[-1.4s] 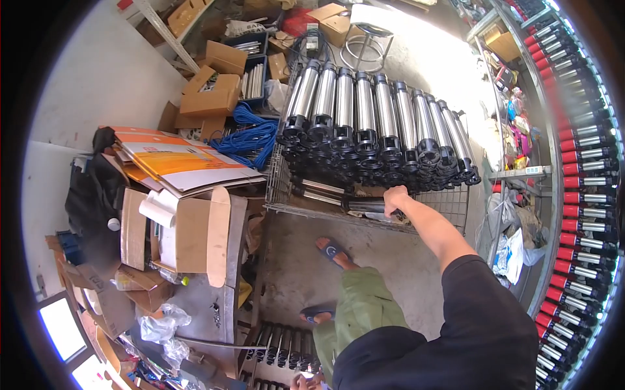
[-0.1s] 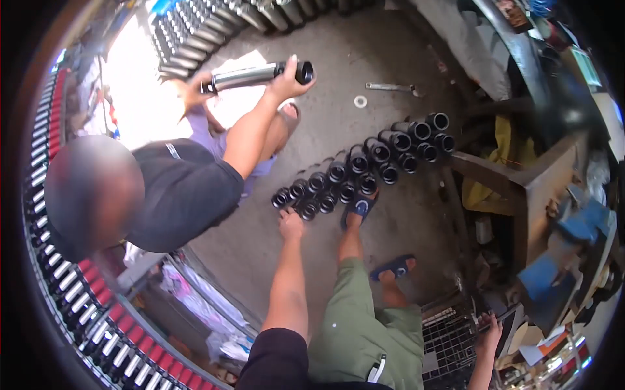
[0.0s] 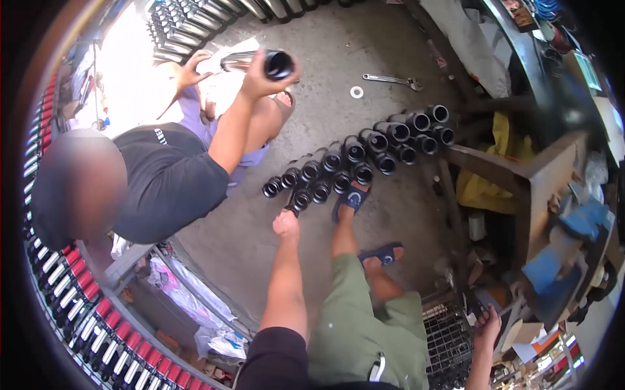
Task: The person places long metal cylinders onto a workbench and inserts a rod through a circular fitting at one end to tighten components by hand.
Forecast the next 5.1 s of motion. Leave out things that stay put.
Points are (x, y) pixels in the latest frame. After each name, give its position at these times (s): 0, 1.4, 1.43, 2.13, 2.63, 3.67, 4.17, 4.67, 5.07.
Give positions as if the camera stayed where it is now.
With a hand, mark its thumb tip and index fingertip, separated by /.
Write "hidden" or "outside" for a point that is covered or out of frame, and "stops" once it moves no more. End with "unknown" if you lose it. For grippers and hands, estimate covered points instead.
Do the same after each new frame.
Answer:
steel cylinder with black end caps: (291, 209) hidden hidden hidden (604, 288) hidden hidden hidden hidden
long dark metal rod: (480, 306) (521, 357) (523, 359) hidden hidden hidden hidden hidden hidden
right hand: (494, 304)/(491, 304) (445, 382)/(432, 385) (445, 385)/(432, 388) unknown

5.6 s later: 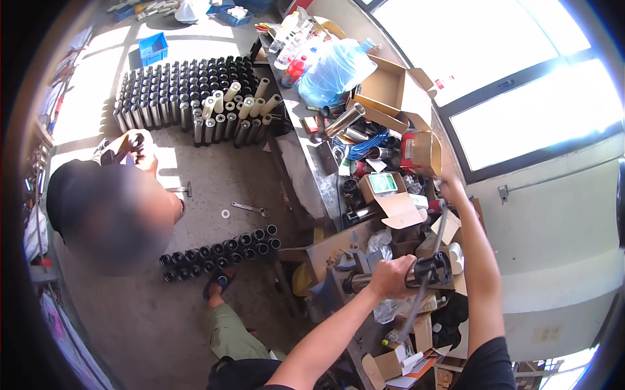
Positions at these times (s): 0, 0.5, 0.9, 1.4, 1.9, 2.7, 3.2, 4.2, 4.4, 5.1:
steel cylinder with black end caps: (398, 277) (385, 258) (392, 273) (387, 263) (370, 258) (365, 252) (378, 265) (347, 230) (346, 234) (364, 313)
long dark metal rod: (430, 268) (420, 307) (423, 227) (410, 274) (385, 247) (401, 243) (412, 269) (444, 341) (404, 338) (358, 311)
left hand: (417, 279)/(413, 257) (407, 268)/(399, 248) (413, 278)/(409, 259) (405, 274)/(399, 250) (235, 266)/(226, 247) (376, 223)/(368, 215) (411, 197)/(399, 191) (349, 261)/(363, 240) (345, 274)/(365, 248) (393, 323)/(387, 346)
right hand: (429, 187)/(426, 183) outside/(395, 385) (390, 155)/(385, 142) (403, 357)/(395, 372) (262, 230)/(246, 239) (433, 255)/(433, 256) (430, 324)/(424, 333) (447, 368)/(446, 370) (396, 385)/outside (326, 333)/(320, 335)

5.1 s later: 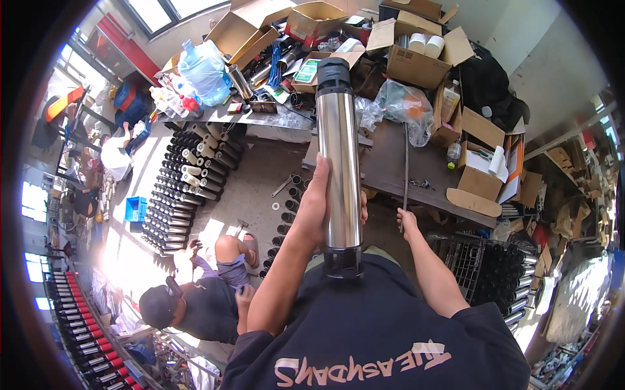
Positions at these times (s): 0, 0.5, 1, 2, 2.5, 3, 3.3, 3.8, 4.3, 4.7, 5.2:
steel cylinder with black end caps: (339, 168) (319, 165) (305, 177) (327, 126) (321, 130) (342, 122) (345, 130) (328, 123) (320, 125) (315, 118) (334, 119)
long dark metal rod: (406, 166) (410, 169) (410, 189) (409, 74) outside (337, 158) (103, 142) (177, 107) (319, 85) (324, 74) (319, 97)
left hand: (311, 158)/(358, 178) (291, 153)/(351, 164) (287, 157)/(338, 170) (334, 125)/(319, 113) (337, 110)/(320, 104) (345, 110)/(319, 95) (336, 139)/(330, 94) (242, 240)/(240, 233) (270, 141)/(264, 146) (251, 103)/(240, 103) (281, 80)/(267, 76)
right hand: (398, 208)/(397, 214) (393, 219)/(402, 216) (386, 237)/(384, 245) (439, 228)/(446, 235) (431, 217)/(447, 225) (346, 264)/(353, 285) (243, 220)/(235, 230) (345, 91)/(351, 84) (355, 46)/(366, 49) (404, 66)/(415, 65) (431, 118)/(441, 124)

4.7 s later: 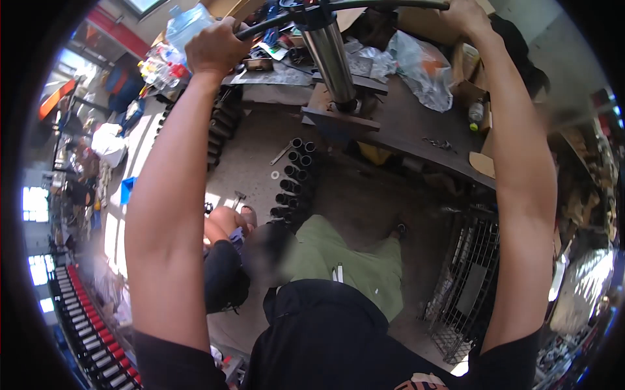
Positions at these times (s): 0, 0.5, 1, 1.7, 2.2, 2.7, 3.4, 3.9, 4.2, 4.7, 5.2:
steel cylinder with black end caps: (329, 57) (340, 48) (338, 49) (307, 76) (364, 135) (371, 82) (404, 68) (384, 93) (377, 80) (363, 104) (363, 93)
long dark metal rod: (342, 6) (341, 1) (378, 34) hidden (496, 112) (467, 117) stops
left hand: (250, 30)/(236, 32) (288, 7)/(271, 4) (279, 1)/outside (294, 98)/(297, 63) (336, 119)/(386, 147) (333, 59)/(390, 101) (365, 59)/(437, 104) (353, 77)/(403, 98) (339, 58)/(384, 83) (339, 84)/(381, 101) (338, 79)/(390, 78)
right hand: (438, 8)/(450, 10) (479, 57)/(490, 68) (464, 87)/(464, 86) (535, 195)/(536, 204) (433, 179)/(431, 186) (427, 217)/(427, 222) (413, 228)/(414, 232) (414, 241)/(417, 244) (412, 232)/(414, 236) (430, 205)/(436, 207) (424, 177)/(425, 185)

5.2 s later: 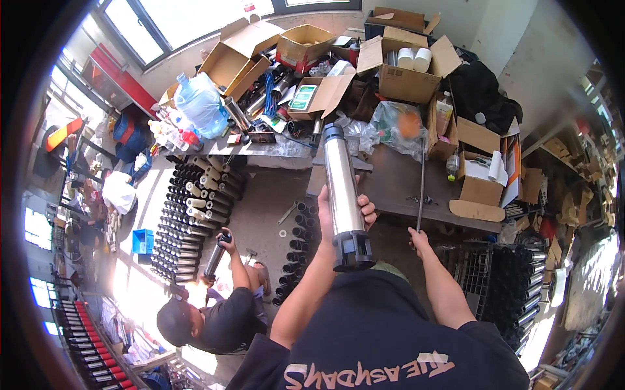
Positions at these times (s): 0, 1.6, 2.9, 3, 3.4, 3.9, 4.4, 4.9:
steel cylinder with black end caps: (343, 193) (334, 198) (335, 211) (330, 208) (335, 204) (337, 200) (340, 196) (346, 196)
long dark metal rod: (422, 190) (416, 207) stops
left hand: (325, 186)/(361, 178) (313, 192)/(350, 194) (318, 199)/(338, 204) (316, 198)/(333, 203) (316, 195)/(344, 199) (317, 184)/(343, 193) (319, 178)/(349, 188) (326, 175)/(351, 184)
right hand: (409, 227)/(410, 234) (408, 265)/(414, 268) (407, 270)/(413, 271) (406, 273)/(412, 275) (401, 271)/(405, 273) (408, 259)/(416, 256) (404, 242)/(407, 245) (401, 246)/(402, 248)

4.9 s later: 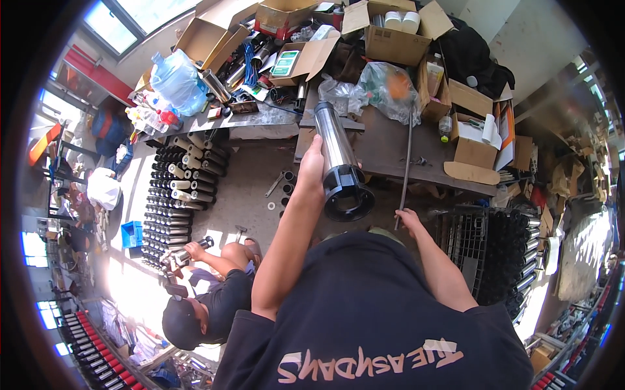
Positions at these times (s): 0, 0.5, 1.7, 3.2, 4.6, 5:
steel cylinder with black end caps: (338, 156) (335, 154) (356, 150) (479, 253) hidden hidden
left hand: (316, 135)/(343, 144) (313, 152)/(351, 161) (326, 158)/(360, 148) (470, 259)/(471, 242) (319, 301)/(315, 303) (314, 285)/(308, 289)
right hand: (396, 210)/(396, 213) (390, 216)/(398, 214) (398, 249)/(406, 249) (461, 270)/(453, 263) (447, 233)/(453, 231) (418, 226)/(424, 221)

